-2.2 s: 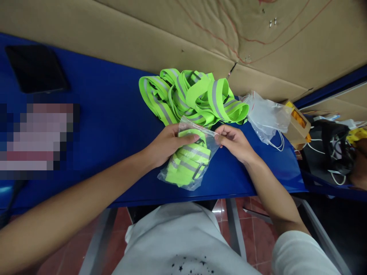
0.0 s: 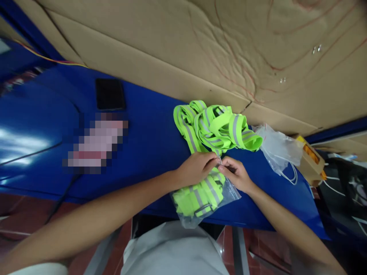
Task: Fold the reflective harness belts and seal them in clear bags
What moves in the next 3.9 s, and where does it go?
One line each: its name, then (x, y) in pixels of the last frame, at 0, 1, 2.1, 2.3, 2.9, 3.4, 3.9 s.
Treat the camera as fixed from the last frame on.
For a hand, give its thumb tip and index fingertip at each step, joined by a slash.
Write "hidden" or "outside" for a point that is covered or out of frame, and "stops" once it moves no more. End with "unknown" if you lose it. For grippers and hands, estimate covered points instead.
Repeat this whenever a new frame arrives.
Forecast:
clear zip bag with folded green harness: (201, 194) (204, 193) (201, 185) (200, 188) (200, 188) (192, 127) (152, 100)
left hand: (219, 161)/(215, 169) (221, 162)/(218, 165) (221, 159)/(217, 157) (221, 163)/(219, 163) (221, 159)/(220, 161) (200, 124)/(186, 94) (170, 85)/(139, 64)
right hand: (217, 169)/(223, 172) (219, 166)/(222, 167) (225, 170)/(235, 178) (224, 174)/(235, 180) (223, 173)/(233, 179) (251, 161)/(239, 166) (221, 142)/(246, 112)

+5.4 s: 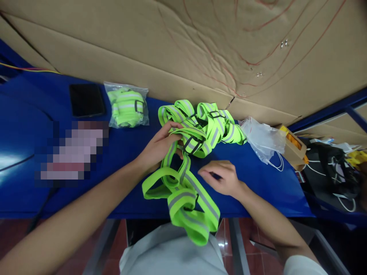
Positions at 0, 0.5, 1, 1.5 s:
green reflective harness with black buckle: (182, 183) (177, 186) stops
left hand: (184, 136)/(182, 130) (191, 152)/(198, 139) (184, 158)/(193, 160) (182, 153)/(190, 148)
right hand: (202, 173)/(201, 176) (199, 169)/(208, 141) (202, 167)/(203, 144) (206, 170)/(211, 143)

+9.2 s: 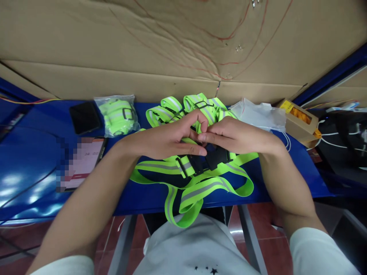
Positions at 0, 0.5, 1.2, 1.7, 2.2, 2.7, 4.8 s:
green reflective harness with black buckle: (194, 176) (196, 158) (191, 142) (186, 137) (191, 154) (190, 147) (193, 150)
left hand: (204, 154)/(203, 134) (209, 119)/(213, 81) (189, 62)/(199, 63) (156, 40)/(198, 70) (194, 115)/(214, 97) (191, 121)/(209, 109) (209, 121)/(216, 101)
right hand: (198, 139)/(218, 146) (208, 80)/(205, 97) (257, 5)/(210, 48) (203, 68)/(197, 80) (232, 77)/(208, 96) (270, 25)/(206, 90) (205, 124)/(195, 96)

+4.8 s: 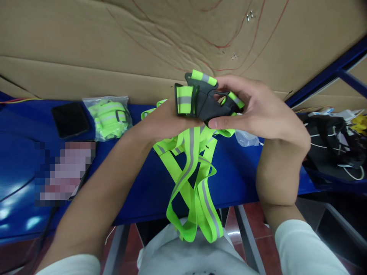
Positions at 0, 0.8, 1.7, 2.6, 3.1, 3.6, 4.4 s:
green reflective harness with black buckle: (196, 153) (201, 154) (195, 158) (199, 137) (201, 140) (192, 138) (191, 135)
left hand: (212, 125)/(217, 105) (220, 141)/(225, 136) (199, 99)/(218, 81) (215, 124)/(217, 68) (221, 112)/(221, 91) unknown
right hand: (210, 127)/(201, 100) (226, 106)/(224, 90) (211, 96)/(201, 81) (241, 69)/(232, 59) (231, 78)/(230, 44) (216, 121)/(210, 54) (216, 105)/(205, 64)

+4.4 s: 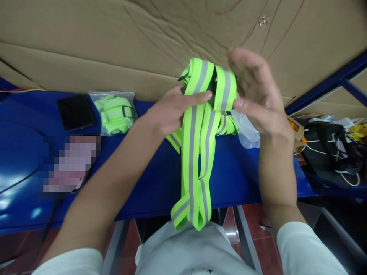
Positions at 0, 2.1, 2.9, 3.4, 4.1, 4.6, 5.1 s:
green reflective harness with black buckle: (201, 134) (216, 104) (217, 110) (230, 94) (224, 101) (216, 118) (201, 122)
left hand: (215, 95)/(216, 92) (225, 122)/(231, 104) (224, 92)/(218, 49) (210, 122)/(215, 100) (226, 118)/(228, 107) (235, 119)/(234, 117) (225, 98)/(232, 105)

